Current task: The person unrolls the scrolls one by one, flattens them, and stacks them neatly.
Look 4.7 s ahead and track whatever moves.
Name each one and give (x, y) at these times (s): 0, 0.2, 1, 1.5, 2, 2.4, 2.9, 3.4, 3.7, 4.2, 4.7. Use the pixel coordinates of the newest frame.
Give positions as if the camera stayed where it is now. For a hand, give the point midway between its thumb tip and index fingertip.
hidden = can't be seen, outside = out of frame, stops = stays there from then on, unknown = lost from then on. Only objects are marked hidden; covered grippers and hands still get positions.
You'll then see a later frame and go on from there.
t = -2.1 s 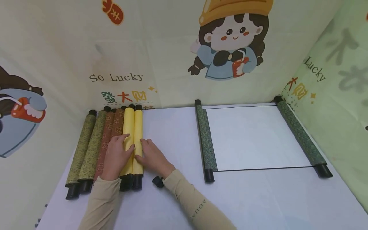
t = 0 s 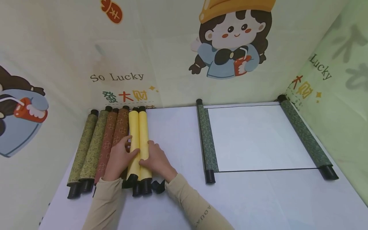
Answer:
yellow scroll with black ends: (139, 146) (140, 144) (147, 138) (158, 137) (166, 138) (171, 139) (175, 140) (179, 141) (180, 141) (182, 143) (182, 145)
left hand: (132, 143) (132, 142) (139, 139) (150, 139) (160, 141) (165, 142) (171, 143) (170, 143) (166, 144) (162, 145) (162, 146)
right hand: (142, 152) (144, 151) (152, 147) (163, 146) (172, 148) (178, 149) (180, 150) (184, 150) (191, 150) (196, 150) (200, 151)

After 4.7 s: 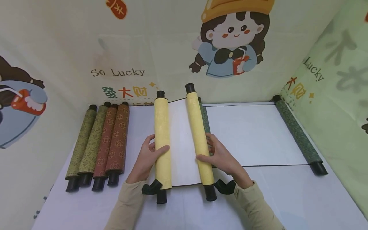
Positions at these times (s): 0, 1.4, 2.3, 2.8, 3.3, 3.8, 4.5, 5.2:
yellow scroll with black ends: (182, 141) (189, 142) (190, 144) (191, 143) (192, 144) (191, 145) (196, 150) (196, 146)
left hand: (162, 141) (157, 142) (158, 145) (156, 143) (153, 142) (145, 141) (150, 143) (147, 138)
right hand: (199, 147) (217, 148) (219, 150) (222, 147) (225, 144) (227, 141) (229, 139) (233, 138)

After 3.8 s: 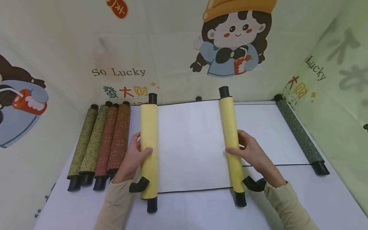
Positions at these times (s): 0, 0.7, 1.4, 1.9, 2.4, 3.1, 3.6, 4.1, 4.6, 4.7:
yellow scroll with black ends: (191, 145) (197, 150) (196, 146) (196, 145) (195, 148) (196, 146) (198, 146) (200, 146) stops
left hand: (146, 141) (151, 142) (148, 138) (154, 140) (150, 141) (143, 139) stops
right hand: (228, 142) (230, 139) (234, 138) (235, 138) (240, 138) (246, 137) (249, 137) (252, 138) (256, 138) (257, 138)

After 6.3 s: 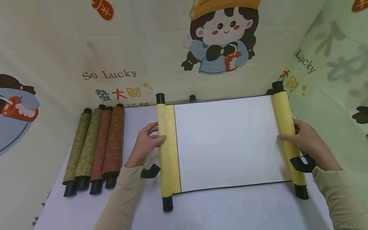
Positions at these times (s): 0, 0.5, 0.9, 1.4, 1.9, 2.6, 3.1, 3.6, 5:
yellow scroll with black ends: (225, 142) (240, 137) (245, 133) (245, 131) (242, 131) (239, 132) stops
left hand: (162, 130) (181, 123) (188, 120) (190, 120) (190, 121) (189, 125) (189, 126) (185, 125) (156, 135)
right hand: (286, 131) (296, 126) (301, 120) (299, 116) (295, 118) (285, 121) (283, 122) (280, 118) (222, 120)

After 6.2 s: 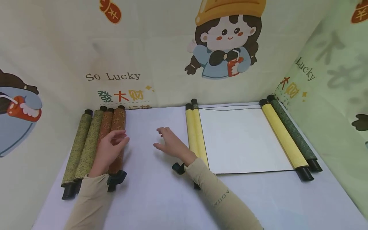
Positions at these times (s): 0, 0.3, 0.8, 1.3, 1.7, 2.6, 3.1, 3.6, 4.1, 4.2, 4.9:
dark red patterned scroll: (109, 144) (109, 144) (109, 144) (109, 144) (108, 144) (109, 144) (110, 144) (113, 143) (115, 137) (117, 135) (131, 135)
left hand: (126, 135) (119, 133) (106, 133) (100, 139) (101, 142) (102, 143) (103, 142) (105, 141) (107, 139) (109, 137) (125, 135)
right hand: (155, 138) (139, 141) (121, 148) (114, 150) (111, 149) (111, 149) (113, 149) (117, 148) (121, 146) (123, 145) (138, 145)

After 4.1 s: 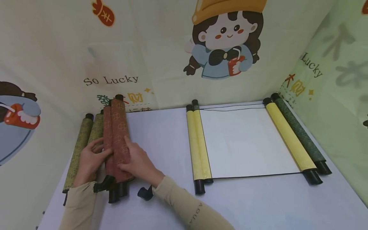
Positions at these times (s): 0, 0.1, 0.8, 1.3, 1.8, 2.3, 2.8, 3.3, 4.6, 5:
dark red patterned scroll: (114, 141) (116, 140) (130, 139) (144, 139) (155, 141) (163, 141) (168, 142) (174, 143) (181, 146) (185, 148)
left hand: (106, 144) (108, 142) (123, 139) (139, 140) (151, 142) (159, 144) (164, 144) (169, 146) (164, 146) (166, 148)
right hand: (119, 151) (121, 149) (136, 150) (152, 149) (163, 147) (169, 149) (176, 151) (180, 151) (197, 146) (200, 146)

